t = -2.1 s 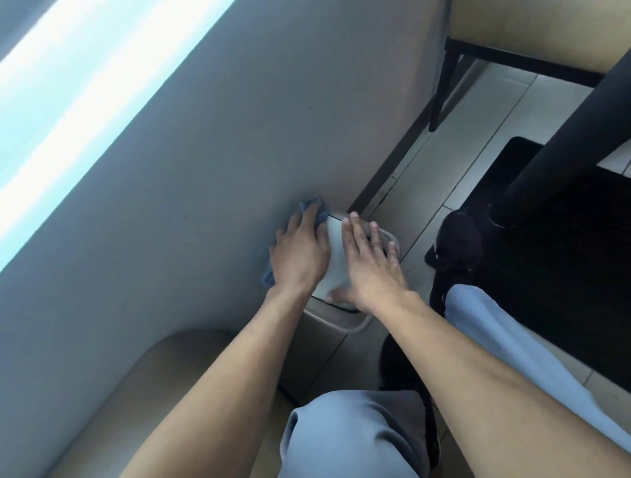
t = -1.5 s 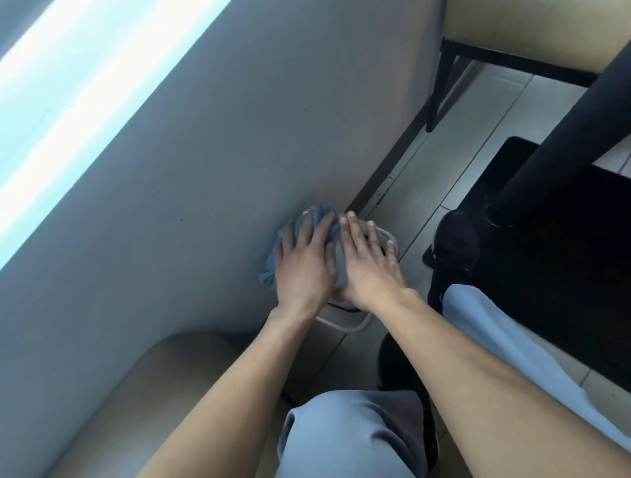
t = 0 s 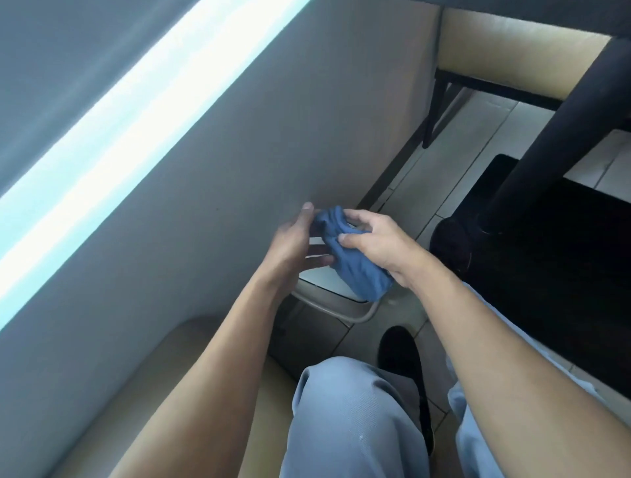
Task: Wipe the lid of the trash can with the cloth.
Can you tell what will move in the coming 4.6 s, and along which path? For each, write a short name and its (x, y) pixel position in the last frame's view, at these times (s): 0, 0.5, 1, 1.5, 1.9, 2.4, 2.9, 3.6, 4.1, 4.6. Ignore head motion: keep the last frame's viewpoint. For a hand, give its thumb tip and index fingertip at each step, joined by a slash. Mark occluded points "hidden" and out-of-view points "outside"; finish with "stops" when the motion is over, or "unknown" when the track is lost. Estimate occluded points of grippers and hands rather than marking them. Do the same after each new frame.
blue cloth: (350, 258) (361, 249) (333, 241) (354, 231) (363, 234) (342, 266) (355, 265) (371, 244) (379, 244) (369, 249)
small trash can with white swing lid: (333, 274) (337, 264) (338, 265) (341, 262) (342, 261) (346, 259) (347, 261) (346, 263) stops
left hand: (311, 205)/(331, 217) (319, 238)/(318, 218) (317, 239)/(319, 217) (318, 239)/(319, 217) (319, 238)/(319, 216) (319, 238)/(320, 216) (322, 238)/(324, 217) (322, 240)/(323, 218) stops
right hand: (334, 237)/(335, 212) (366, 226)/(359, 206) (330, 259)/(343, 229) (360, 249)/(367, 227) (370, 254)/(372, 242) (351, 284)/(350, 269) (357, 285)/(366, 274) (369, 264)/(375, 259) (378, 260)/(382, 251) (376, 238)/(375, 222)

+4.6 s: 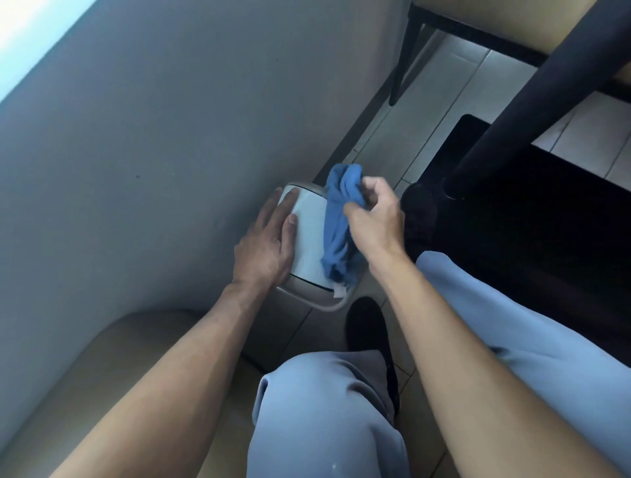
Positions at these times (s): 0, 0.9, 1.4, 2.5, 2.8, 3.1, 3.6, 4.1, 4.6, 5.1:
blue cloth: (341, 222) (356, 213) (351, 224) (343, 215) (353, 243) (343, 211) (321, 183) (338, 223) (347, 223) (359, 236)
left hand: (290, 215)/(293, 190) (298, 215)/(300, 189) (301, 215)/(300, 189) (308, 223)/(290, 201) (306, 222)/(291, 199) (306, 220)/(290, 198) (307, 222)/(293, 200) (306, 221)/(292, 199) (301, 219)/(288, 198) (308, 221)/(297, 201)
right hand: (350, 209)/(348, 190) (337, 180)/(323, 173) (316, 176)/(312, 172) (314, 174)/(307, 185) (348, 197)/(342, 194) (306, 166)/(298, 175) (329, 193)/(323, 178) (316, 173)/(308, 176) (318, 171)/(311, 182) (364, 207)/(351, 205)

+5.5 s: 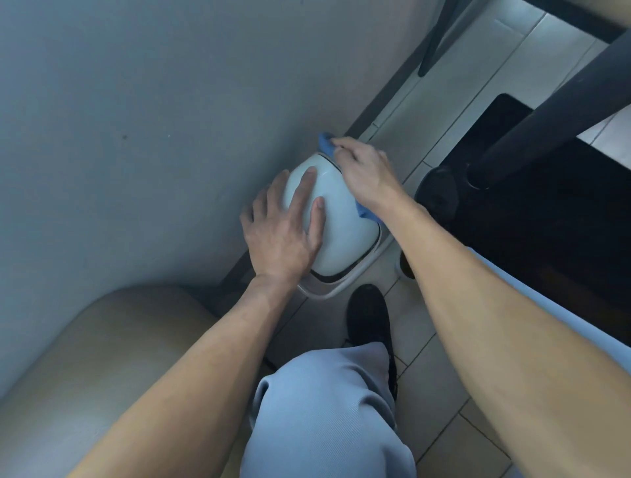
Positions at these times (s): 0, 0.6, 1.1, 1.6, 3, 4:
blue cloth: (364, 210) (373, 220) (377, 239) (377, 214) (383, 199) (380, 206)
right hand: (339, 150)/(325, 141) (358, 159)/(349, 177) (377, 175)/(365, 197) (350, 150)/(339, 161) (387, 206)/(389, 189) (342, 140)/(330, 154)

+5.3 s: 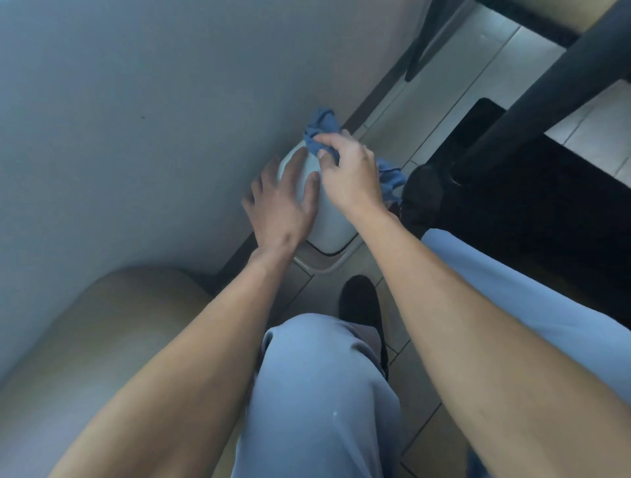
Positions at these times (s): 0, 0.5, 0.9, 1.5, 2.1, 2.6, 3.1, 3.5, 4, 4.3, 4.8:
blue cloth: (325, 136) (306, 151) (276, 145) (259, 197) (283, 179) (279, 190) (280, 190) (287, 186) (284, 183) (276, 200) (286, 190)
small trash can with white swing lid: (324, 209) (296, 233) (296, 233) (291, 229) (312, 210) (311, 211) (314, 208) (317, 208) (313, 211) stops
left hand: (312, 177)/(299, 154) (311, 167)/(299, 157) (250, 124)/(244, 108) (254, 210)/(254, 188) (282, 146)/(288, 154) (273, 176)/(279, 173) (272, 183)/(276, 181) (281, 153)/(285, 162) (275, 150)/(276, 161) (270, 198)/(268, 183) (277, 187)/(276, 173)
right hand: (325, 153)/(314, 139) (321, 169)/(297, 144) (368, 168)/(352, 138) (277, 214)/(268, 178) (284, 233)/(289, 169) (283, 238)/(292, 164) (285, 236)/(296, 159) (284, 236)/(300, 157) (286, 239)/(296, 159) stops

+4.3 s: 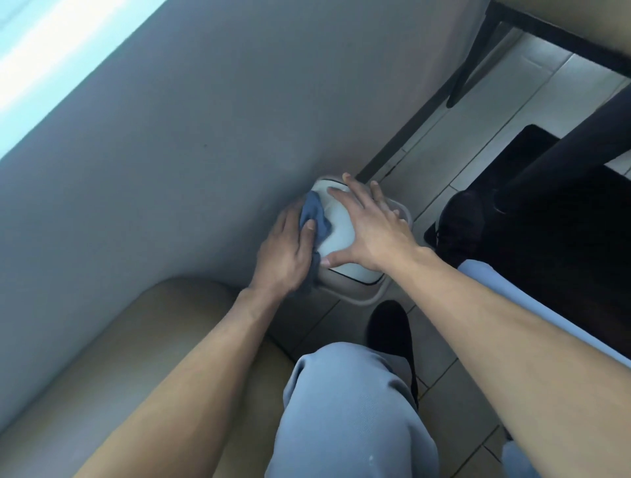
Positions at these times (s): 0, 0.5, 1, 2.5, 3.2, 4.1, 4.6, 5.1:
blue cloth: (314, 222) (325, 213) (322, 204) (330, 196) (323, 211) (325, 218) (316, 222) (300, 217)
left hand: (309, 220)/(308, 205) (316, 210)/(316, 196) (316, 198)/(319, 190) (327, 175)/(321, 182) (319, 203)/(320, 191) (326, 169)/(320, 173) (306, 208)/(304, 199) (285, 202)/(289, 206)
right hand: (320, 264)/(334, 186) (322, 266)/(338, 185) (320, 268)/(336, 187) (319, 254)/(342, 176) (319, 253)/(342, 176) (325, 253)/(347, 170) (329, 241)/(347, 176) (339, 248)/(348, 179)

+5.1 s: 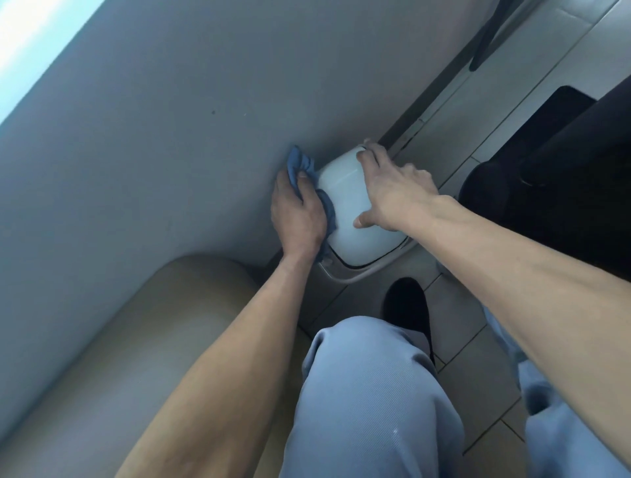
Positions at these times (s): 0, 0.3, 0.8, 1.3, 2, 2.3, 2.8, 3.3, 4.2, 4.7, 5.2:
blue cloth: (314, 192) (315, 190) (318, 215) (317, 224) (327, 255) (318, 238) (322, 232) (327, 241) (320, 224) (319, 227) (318, 232)
small trash can with white swing lid: (365, 212) (368, 216) (359, 219) (354, 218) (348, 218) (348, 218) (352, 215) (353, 214) (354, 215) (351, 214) (348, 220)
left hand: (298, 176)/(302, 180) (299, 174)/(304, 179) (305, 204)/(294, 190) (290, 196)/(291, 196) (306, 237)/(301, 231) (289, 207)/(288, 204) (296, 203)/(293, 202) (307, 220)/(311, 219) (296, 195)/(293, 191) (286, 190)/(287, 199) (286, 195)/(287, 206)
right hand: (356, 223)/(364, 149) (357, 222)/(359, 152) (358, 237)/(362, 158) (351, 224)/(360, 157) (348, 224)/(355, 159) (350, 225)/(356, 159) (353, 222)/(360, 156) (356, 220)/(364, 154) (355, 220)/(365, 155) (353, 221)/(361, 156) (349, 226)/(353, 160)

